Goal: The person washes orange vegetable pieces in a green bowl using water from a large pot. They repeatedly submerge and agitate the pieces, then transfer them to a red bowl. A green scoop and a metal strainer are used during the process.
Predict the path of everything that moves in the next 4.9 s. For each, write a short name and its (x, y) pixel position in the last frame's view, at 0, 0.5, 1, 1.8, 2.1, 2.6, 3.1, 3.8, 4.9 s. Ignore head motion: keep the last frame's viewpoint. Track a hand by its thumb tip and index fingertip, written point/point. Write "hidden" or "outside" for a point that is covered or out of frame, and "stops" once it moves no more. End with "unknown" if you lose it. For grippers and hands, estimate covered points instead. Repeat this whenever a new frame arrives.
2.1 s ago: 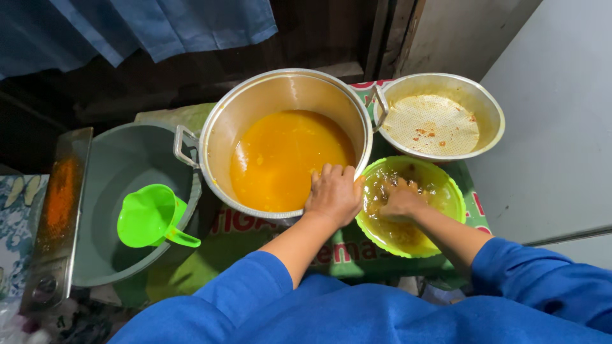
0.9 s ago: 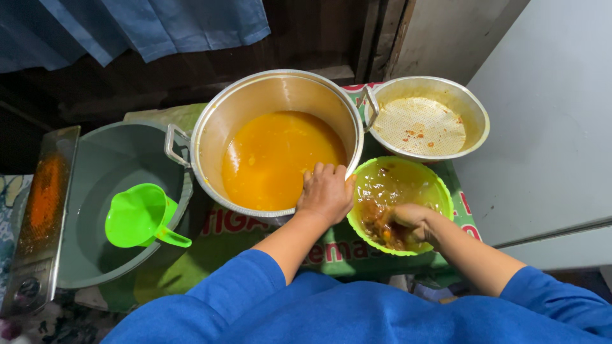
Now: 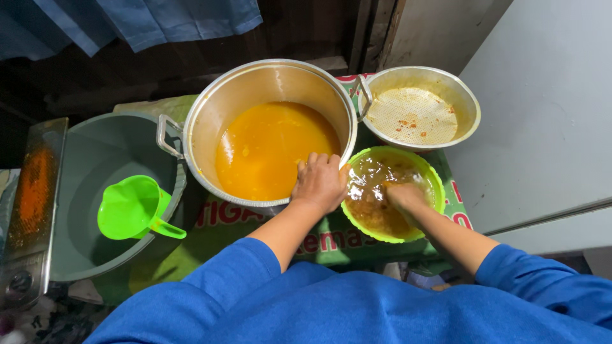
round metal strainer: (419, 108) (419, 108) (419, 108) (419, 108) (419, 108) (419, 108) (419, 108) (419, 108) (416, 33)
handful of orange-brown pulp pieces: (382, 194) (385, 187) (386, 192) (384, 190) (386, 182) (391, 188) (389, 191) (392, 183) hidden
left hand: (348, 168)/(336, 167) (348, 168)/(336, 168) (348, 169)/(336, 168) (348, 169)/(336, 169) (348, 169)/(336, 169) (348, 170)/(336, 170) (347, 170)/(336, 168) (347, 169)/(335, 168) (343, 155)/(319, 125)
right hand: (387, 192)/(392, 197) (386, 189)/(389, 194) (388, 196)/(386, 192) (385, 194)/(384, 190) (382, 184)/(386, 183) (391, 192)/(394, 189) (393, 198)/(387, 191) (397, 192)/(384, 181) (423, 108)/(418, 122)

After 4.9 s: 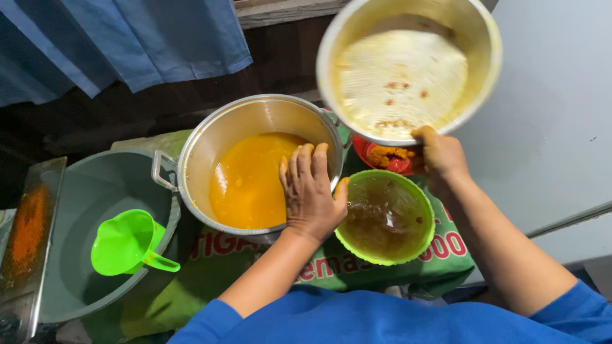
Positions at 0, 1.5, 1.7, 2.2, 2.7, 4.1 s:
round metal strainer: (408, 65) (285, 171) stops
handful of orange-brown pulp pieces: hidden (387, 190) (414, 165) (396, 200) hidden (376, 225)
left hand: (343, 178)/(319, 150) (312, 216)/(317, 209) stops
right hand: (418, 133)/(414, 145) (380, 183)/(374, 182) (419, 164)/(421, 151) (389, 209)/(395, 194) (375, 226)/(371, 223) (377, 226)/(368, 225)

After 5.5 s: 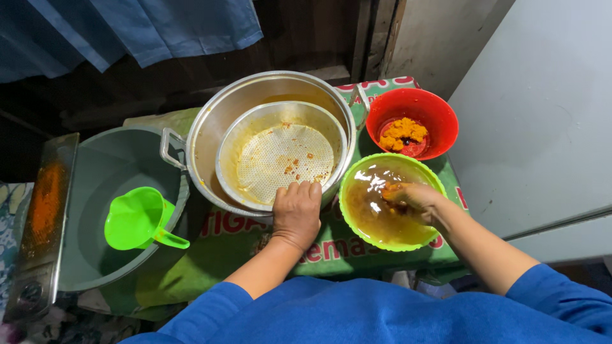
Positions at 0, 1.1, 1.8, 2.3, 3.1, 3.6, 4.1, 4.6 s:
handful of orange-brown pulp pieces: (392, 195) hidden (394, 193) (404, 183) (402, 169) (391, 192) (379, 214) (392, 204)
right hand: (387, 196)/(385, 194) (393, 208)/(394, 206) (403, 200)/(397, 190) (401, 181)/(401, 172) (401, 186)/(396, 173) (375, 217)/(368, 198) (378, 220)/(373, 223) (390, 203)/(381, 195)

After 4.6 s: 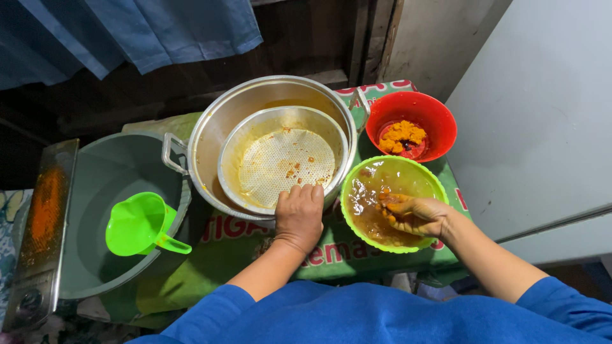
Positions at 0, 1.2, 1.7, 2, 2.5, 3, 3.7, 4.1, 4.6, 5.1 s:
handful of orange-brown pulp pieces: (392, 206) (388, 201) (389, 193) (389, 193) (392, 190) (422, 153) (396, 170) (385, 176) (371, 183) (382, 191)
right hand: (390, 206)/(380, 198) (394, 209)/(388, 203) (396, 209)/(381, 193) (396, 204)/(379, 193) (394, 199)/(389, 188) (422, 146)/(419, 148) (387, 172)/(393, 167) (367, 168)/(372, 165) (368, 180)/(367, 174) (381, 190)/(378, 189)

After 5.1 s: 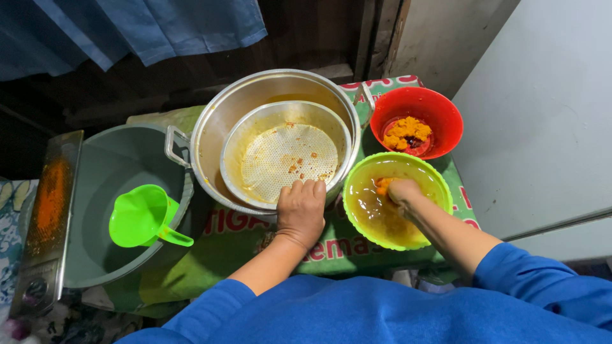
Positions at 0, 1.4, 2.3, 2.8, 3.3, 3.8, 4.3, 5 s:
handful of orange-brown pulp pieces: (384, 187) (386, 192) (427, 140) (414, 159) (400, 179) (386, 200) (394, 193) (403, 177)
right hand: (384, 186)/(381, 185) (381, 190)/(386, 199) (430, 136)/(425, 121) (376, 210)/(375, 180) (379, 231)/(373, 223) (385, 201)/(379, 193) (386, 202)/(391, 192) (395, 184)/(400, 179)

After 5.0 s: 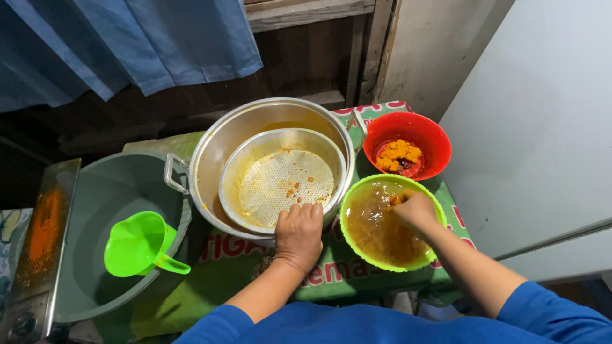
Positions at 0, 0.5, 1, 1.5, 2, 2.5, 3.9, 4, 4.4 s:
handful of orange-brown pulp pieces: (398, 200) (392, 191) (384, 202) (376, 213) (378, 217) (391, 222) (399, 199) (397, 207) (393, 223)
right hand: (390, 208)/(395, 202) (383, 194)/(388, 194) (381, 247)/(380, 242) (382, 214)/(371, 212) (381, 220)/(370, 209) (393, 228)/(387, 223) (394, 201)/(391, 199) (394, 208)/(395, 208) (398, 224)/(399, 224)

